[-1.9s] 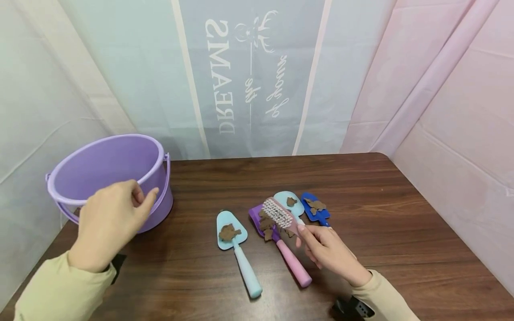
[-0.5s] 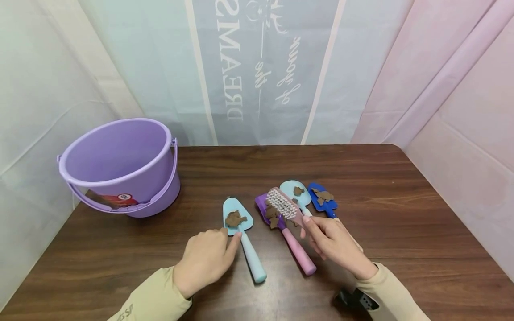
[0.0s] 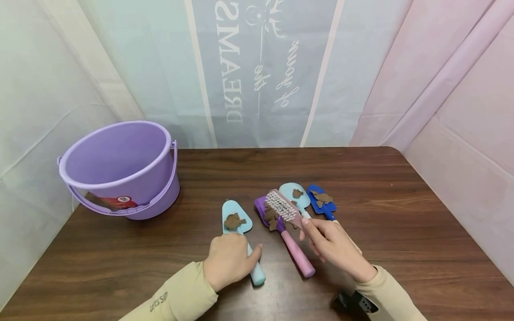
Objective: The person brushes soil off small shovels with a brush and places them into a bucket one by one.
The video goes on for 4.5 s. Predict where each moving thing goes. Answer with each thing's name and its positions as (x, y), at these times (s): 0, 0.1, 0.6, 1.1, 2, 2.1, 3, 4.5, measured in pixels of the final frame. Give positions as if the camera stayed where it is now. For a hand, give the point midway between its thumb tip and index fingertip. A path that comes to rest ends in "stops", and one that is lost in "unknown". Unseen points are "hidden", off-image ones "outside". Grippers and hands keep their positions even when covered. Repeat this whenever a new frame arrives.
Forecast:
light blue triangular shovel: (240, 231) (240, 231) (240, 231) (240, 231) (238, 231) (238, 231) (245, 235) (248, 238)
pink brush with white bristles: (291, 212) (291, 212) (291, 212) (291, 212) (289, 214) (289, 213) (287, 217) (278, 226)
left hand: (253, 257) (254, 257) (251, 259) (247, 258) (242, 257) (242, 257) (243, 261) (247, 264)
right hand: (307, 234) (308, 234) (307, 234) (307, 234) (306, 234) (306, 234) (306, 236) (303, 244)

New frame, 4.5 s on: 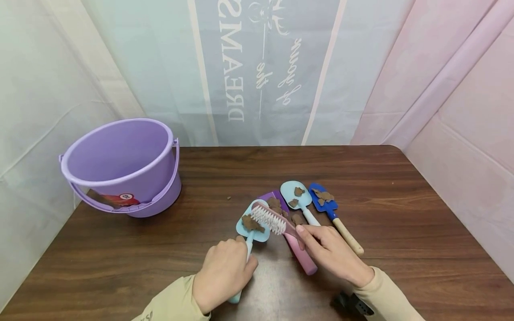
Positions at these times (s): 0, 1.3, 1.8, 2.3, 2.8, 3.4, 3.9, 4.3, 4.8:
light blue triangular shovel: (251, 236) (253, 244) (253, 245) (254, 242) (253, 245) (254, 245) (255, 245) (254, 245) (252, 250)
pink brush with white bristles: (280, 224) (276, 234) (275, 237) (278, 228) (290, 211) (282, 221) (283, 221) (290, 211) (275, 240)
left hand: (249, 262) (251, 265) (252, 266) (251, 268) stops
right hand: (306, 242) (301, 248) (298, 250) (300, 243) (310, 231) (304, 237) (304, 237) (309, 233) (298, 255)

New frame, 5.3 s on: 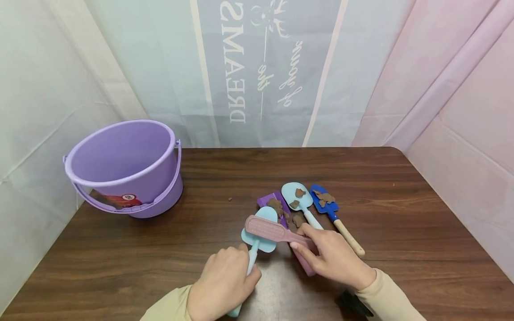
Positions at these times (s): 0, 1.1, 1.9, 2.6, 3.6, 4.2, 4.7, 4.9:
pink brush with white bristles: (279, 233) (277, 238) (294, 208) (281, 233) (279, 239) (291, 215) (283, 222) (276, 238)
right hand: (300, 248) (299, 252) (312, 225) (303, 248) (303, 252) (313, 234) (304, 240) (298, 253)

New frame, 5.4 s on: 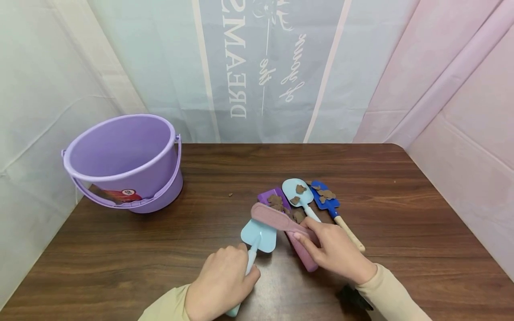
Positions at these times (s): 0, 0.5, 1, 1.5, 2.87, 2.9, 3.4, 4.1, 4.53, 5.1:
light blue triangular shovel: (255, 244) (256, 244) (256, 235) (258, 236) (259, 237) (259, 237) (260, 239) (261, 244) (245, 234) (220, 211)
pink brush with white bristles: (283, 221) (295, 209) (290, 221) (288, 233) (294, 222) (292, 225) (290, 231) (293, 209) (296, 209) (297, 211)
left hand: (250, 272) (250, 273) (251, 264) (253, 266) (252, 269) (253, 268) (252, 269) (251, 272) (237, 261) (210, 241)
right hand: (303, 239) (315, 229) (308, 239) (303, 247) (310, 239) (309, 240) (307, 246) (314, 232) (318, 231) (319, 233)

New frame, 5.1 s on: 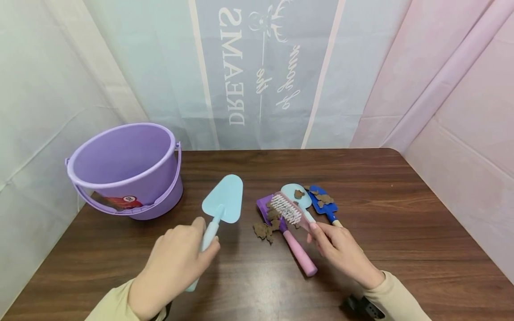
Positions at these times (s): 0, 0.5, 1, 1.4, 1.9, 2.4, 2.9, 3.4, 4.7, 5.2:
light blue triangular shovel: (218, 215) (188, 193) (164, 174) (143, 157) (129, 149) (128, 149) (130, 149) (135, 154) (139, 172) hidden
left hand: (209, 244) (179, 221) (154, 201) (134, 181) (124, 170) (120, 164) (119, 162) (125, 166) (123, 177) (124, 176)

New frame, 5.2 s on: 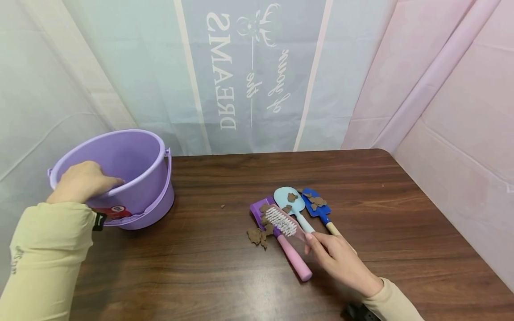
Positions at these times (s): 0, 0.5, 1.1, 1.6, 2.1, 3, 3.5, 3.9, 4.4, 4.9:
left hand: (111, 186) (108, 170) (151, 189) (194, 213) (216, 227) (245, 245) (266, 245) (284, 254) (297, 262) (290, 259)

